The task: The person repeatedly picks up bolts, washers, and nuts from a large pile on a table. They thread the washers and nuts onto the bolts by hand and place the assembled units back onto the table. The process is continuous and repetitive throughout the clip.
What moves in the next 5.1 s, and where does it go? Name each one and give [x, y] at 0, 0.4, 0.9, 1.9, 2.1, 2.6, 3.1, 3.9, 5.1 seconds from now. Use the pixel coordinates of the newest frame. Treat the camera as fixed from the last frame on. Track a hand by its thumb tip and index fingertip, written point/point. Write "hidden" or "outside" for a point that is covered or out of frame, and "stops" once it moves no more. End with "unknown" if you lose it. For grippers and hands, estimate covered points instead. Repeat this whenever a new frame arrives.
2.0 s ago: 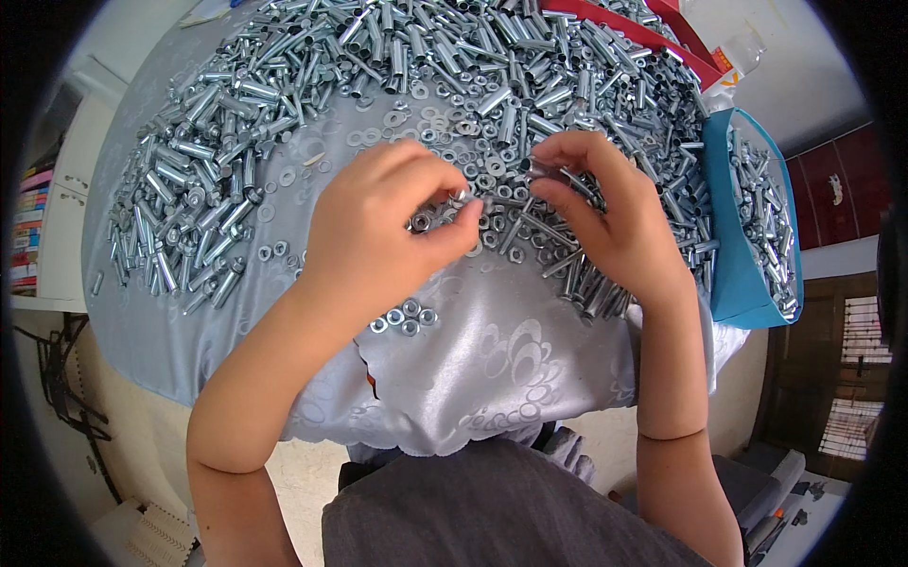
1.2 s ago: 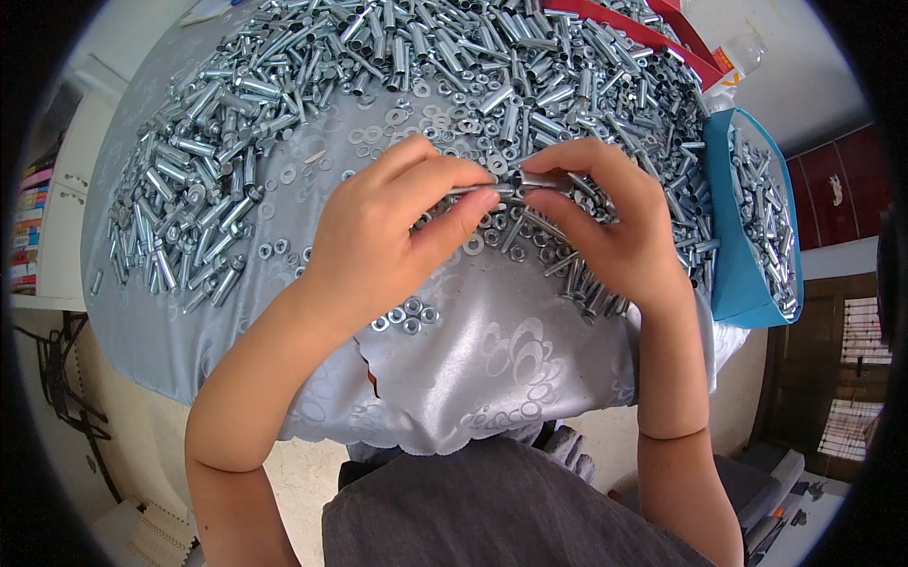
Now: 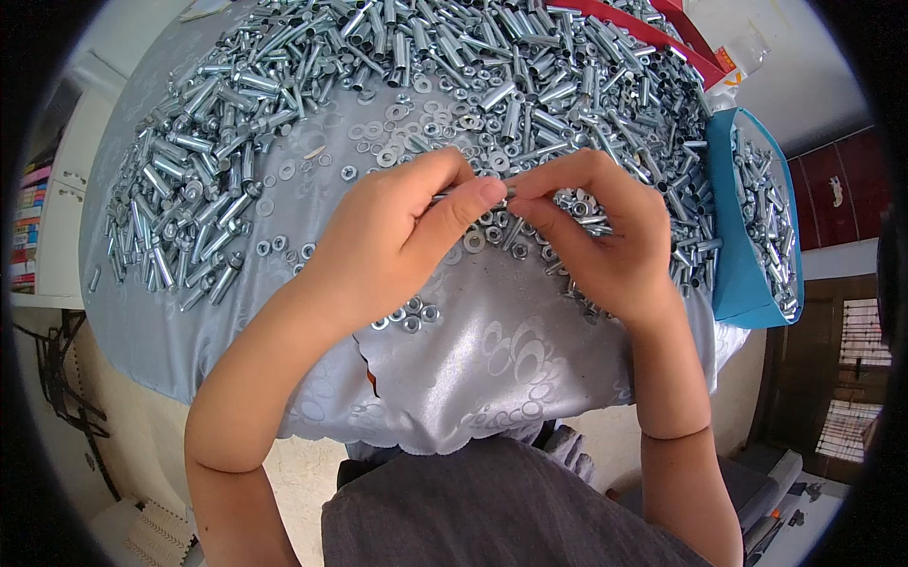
steel anchor bolt: hidden [447, 172] [456, 180] [467, 205] [437, 155] [427, 143] [429, 144] [435, 151] [458, 190]
steel sleeve tube: [457, 191] [445, 172] [455, 180] [470, 205] [436, 155] [425, 143] [427, 144] [433, 151] [458, 190]
flat steel washer: hidden hidden [476, 237] [488, 205] [463, 150] [448, 140] [449, 141] [453, 148] [476, 189]
small steel lock washer: hidden hidden hidden hidden hidden hidden hidden [463, 211] [497, 189]
left hand: [492, 187]/[453, 209] [421, 136]/[406, 204] [428, 140]/[411, 212] [456, 164]/[423, 232] [415, 108]/[398, 193] [404, 97]/[390, 178] [406, 102]/[394, 182] [416, 111]/[407, 182] [448, 149]/[425, 220]
right hand: [529, 209]/[537, 194] [509, 239]/[504, 173] [503, 255]/[493, 231] [498, 222]/[503, 197] [503, 206]/[501, 181] [494, 207]/[472, 192] [493, 210]/[485, 196] [489, 221]/[480, 206] [500, 192]/[509, 188]

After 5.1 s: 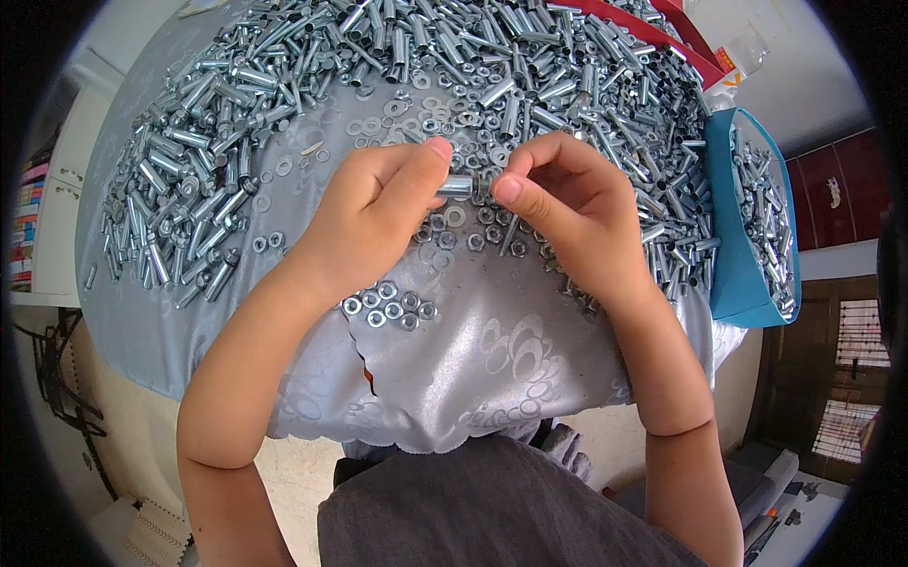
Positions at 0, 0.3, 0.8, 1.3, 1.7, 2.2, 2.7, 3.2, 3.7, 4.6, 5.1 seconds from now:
steel anchor bolt: [455, 186] [458, 187] [443, 170] [447, 174] [451, 179] [455, 184] [450, 184] [458, 191] [464, 199] [471, 220] [474, 221]
steel sleeve tube: [455, 186] [459, 187] [443, 170] [445, 174] [453, 179] [457, 184] [450, 184] [459, 191] [465, 200] [474, 220] [477, 221]
flat steel washer: [474, 186] [475, 187] [464, 170] [465, 174] [473, 181] [475, 185] [472, 186] [479, 194] [483, 204] [491, 218] [495, 226]
small steel lock washer: [495, 186] [479, 187] [470, 170] [471, 174] [477, 181] [479, 185] [478, 188] [484, 196] [488, 206] [495, 220] [499, 227]
steel hex nut: hidden [476, 242] [476, 242] [508, 173] [490, 183] [494, 185] [494, 191] [498, 198] [500, 209] [505, 222] [508, 229]
left hand: [446, 145]/[422, 216] [448, 152]/[419, 217] [430, 129]/[411, 194] [436, 133]/[408, 202] [436, 139]/[426, 211] [436, 146]/[418, 213] [444, 139]/[411, 210] [449, 147]/[421, 217] [453, 158]/[423, 230] [465, 172]/[420, 241] [467, 174]/[420, 242]
right hand: [498, 188]/[507, 184] [489, 197]/[496, 181] [495, 257]/[491, 226] [511, 198]/[516, 162] [494, 203]/[496, 171] [494, 204]/[497, 175] [499, 211]/[502, 174] [500, 217]/[513, 180] [505, 236]/[512, 201] [499, 248]/[517, 215] [487, 260]/[511, 217]

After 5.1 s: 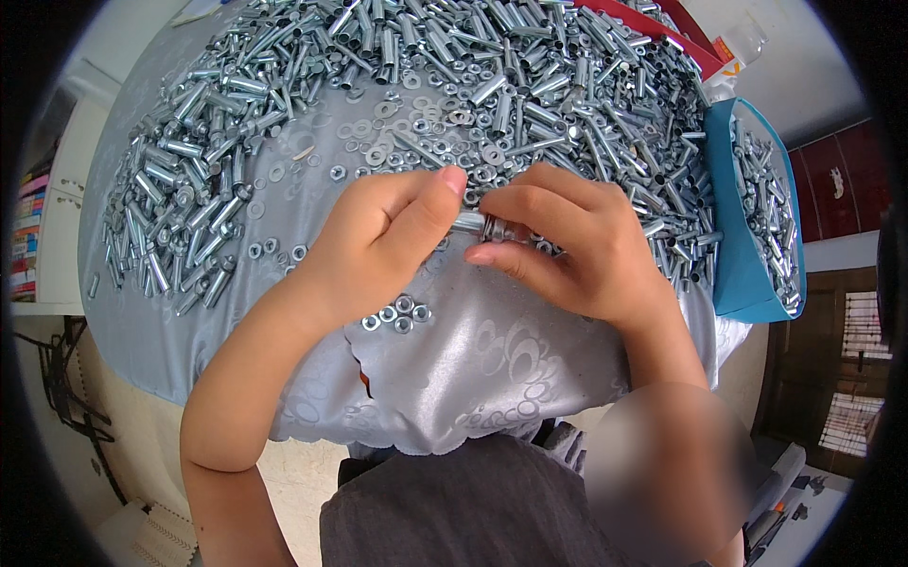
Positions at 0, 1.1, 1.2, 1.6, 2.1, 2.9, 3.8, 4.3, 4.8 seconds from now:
steel anchor bolt: [465, 223] [473, 247] [473, 237] hidden hidden hidden hidden hidden hidden
steel sleeve tube: [468, 223] [474, 247] [473, 237] hidden hidden hidden hidden hidden hidden
steel anchor bolt: hidden hidden hidden hidden hidden hidden [454, 130] [428, 126] [441, 134]
steel sleeve tube: hidden hidden hidden hidden hidden hidden [643, 134] [516, 155] [499, 159]
left hand: [455, 175]/[412, 245] [462, 220]/[433, 231] [453, 203]/[428, 222] [157, 67]/[185, 65] [420, 153]/[434, 118] [427, 187]/[434, 173] [446, 157]/[450, 132] [399, 104]/[397, 78] [424, 137]/[408, 110]
right hand: [479, 262]/[503, 217] [483, 260]/[516, 295] [495, 230]/[508, 294] [607, 116]/[547, 189] [643, 102]/[598, 154] [661, 122]/[669, 133] [663, 124]/[663, 125] [552, 167]/[550, 149] [531, 178]/[529, 158]

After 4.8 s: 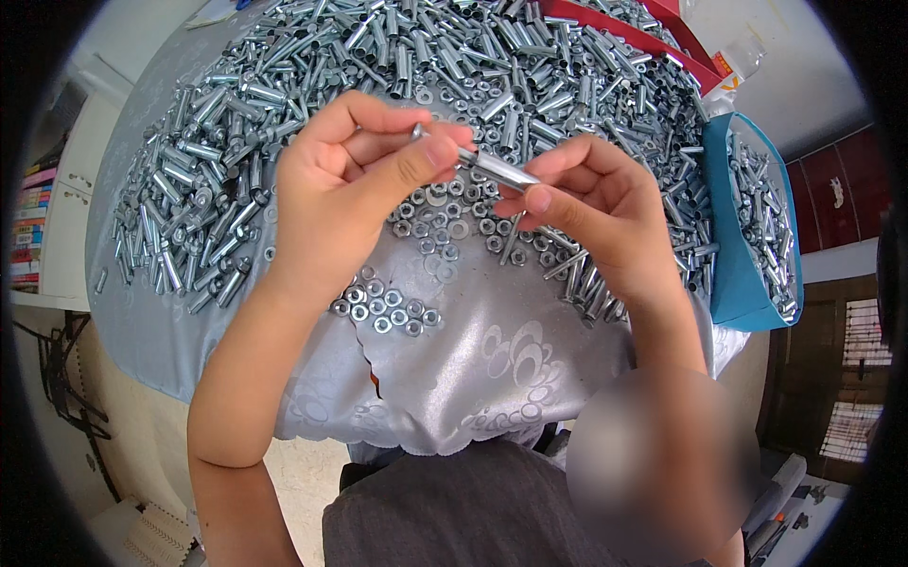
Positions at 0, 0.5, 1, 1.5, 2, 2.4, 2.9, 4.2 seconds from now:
steel anchor bolt: [454, 149] [460, 212] [421, 147] [426, 146] [438, 153] [458, 180] [462, 185] [468, 198]
steel sleeve tube: [506, 173] [471, 208] [416, 148] [424, 146] [435, 153] [457, 180] [461, 185] [468, 198]
flat steel washer: hidden hidden [458, 229] [458, 229] [460, 231] [508, 188] [506, 188] [490, 198]
left hand: [439, 151]/[424, 126] [497, 225]/[463, 226] [385, 113]/[378, 193] [394, 114]/[383, 195] [407, 122]/[397, 200] [438, 143]/[407, 215] [447, 143]/[410, 218] [454, 158]/[419, 228]
right hand: [535, 191]/[534, 173] [519, 205]/[506, 198] [511, 214]/[509, 200] [485, 242]/[478, 221] [475, 242]/[477, 226] [511, 180]/[509, 186] [513, 171]/[504, 174] [505, 203]/[509, 193]

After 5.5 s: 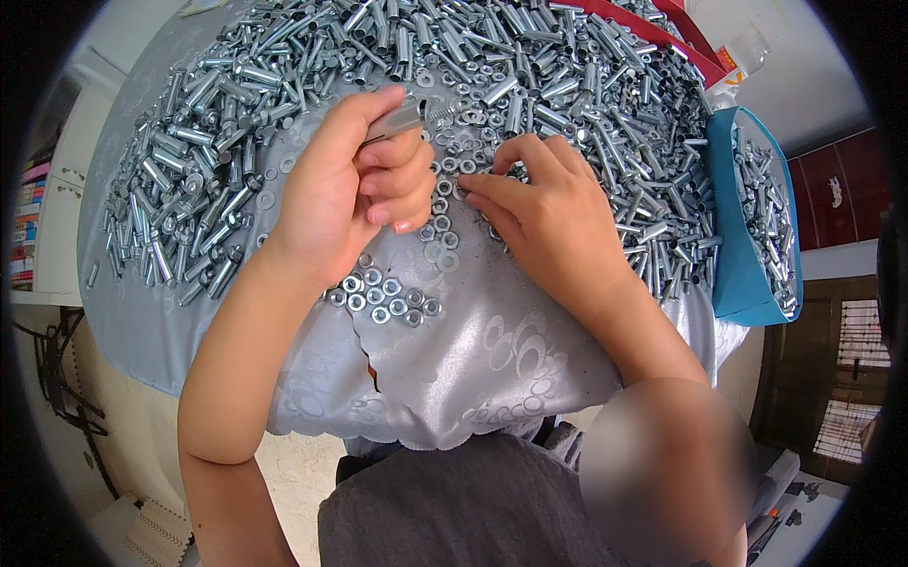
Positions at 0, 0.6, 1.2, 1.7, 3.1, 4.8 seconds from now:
steel anchor bolt: [399, 120] [411, 130] [422, 144] [426, 158] [447, 183] [450, 181]
steel sleeve tube: [394, 122] [406, 132] [418, 144] [421, 158] [445, 183] [448, 180]
flat steel washer: [427, 111] [434, 123] [449, 142] [448, 159] [475, 187] [478, 182]
small steel lock washer: hidden hidden [467, 217] [487, 171] [491, 194] [482, 184]
left hand: [385, 86]/[353, 166] [397, 93]/[354, 174] [412, 103]/[362, 182] [416, 120]/[375, 188] [438, 139]/[401, 207] [437, 138]/[395, 203]
right hand: [493, 203]/[480, 187] [492, 199]/[488, 188] [486, 225]/[489, 213] [498, 180]/[493, 178] [505, 202]/[505, 189] [515, 206]/[516, 174]

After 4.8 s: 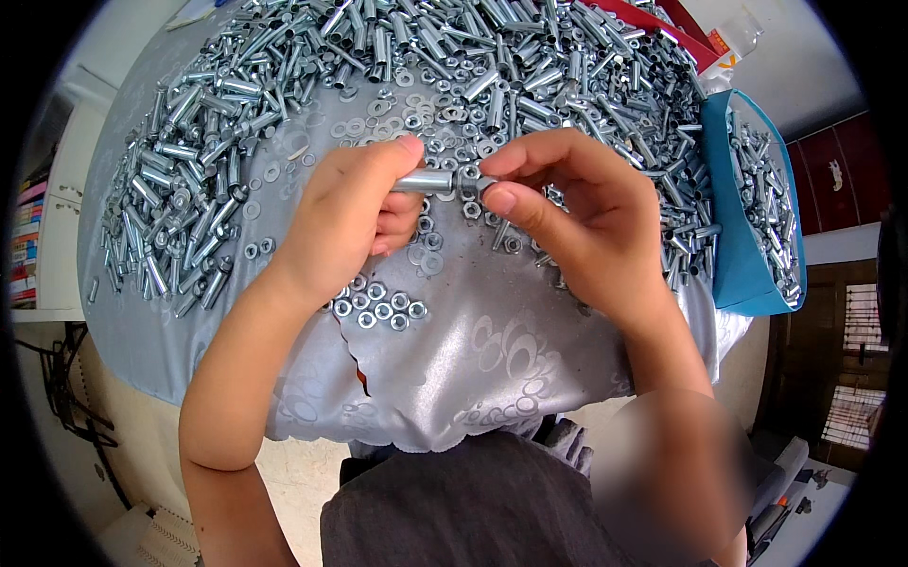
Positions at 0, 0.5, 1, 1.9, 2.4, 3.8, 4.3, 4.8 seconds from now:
steel anchor bolt: [427, 181] [436, 210] [441, 215] [441, 178] [453, 193] [448, 189] [445, 181] [446, 179]
steel sleeve tube: [426, 181] [435, 210] [440, 215] [441, 178] [453, 193] [448, 189] [445, 181] [446, 179]
flat steel washer: [457, 181] [466, 217] [467, 225] [468, 177] [480, 195] [474, 191] [470, 181] [469, 179]
small steel lock washer: [461, 183] [470, 219] [471, 228] [472, 177] [486, 196] [479, 191] [474, 181] [473, 179]
steel hex nut: [485, 189] [490, 229] [495, 234] [480, 176] [499, 200] [487, 192] [482, 181] [480, 179]
left hand: [412, 139]/[373, 207] [433, 150]/[397, 228] [439, 153]/[405, 237] [419, 134]/[394, 213] [434, 147]/[398, 224] [427, 141]/[387, 219] [419, 135]/[390, 213] [420, 133]/[413, 205]
right hand: [494, 205]/[495, 171] [502, 237]/[484, 204] [506, 232]/[483, 197] [499, 224]/[501, 159] [504, 242]/[508, 196] [585, 150]/[538, 131] [565, 164]/[537, 137] [554, 174]/[520, 131]

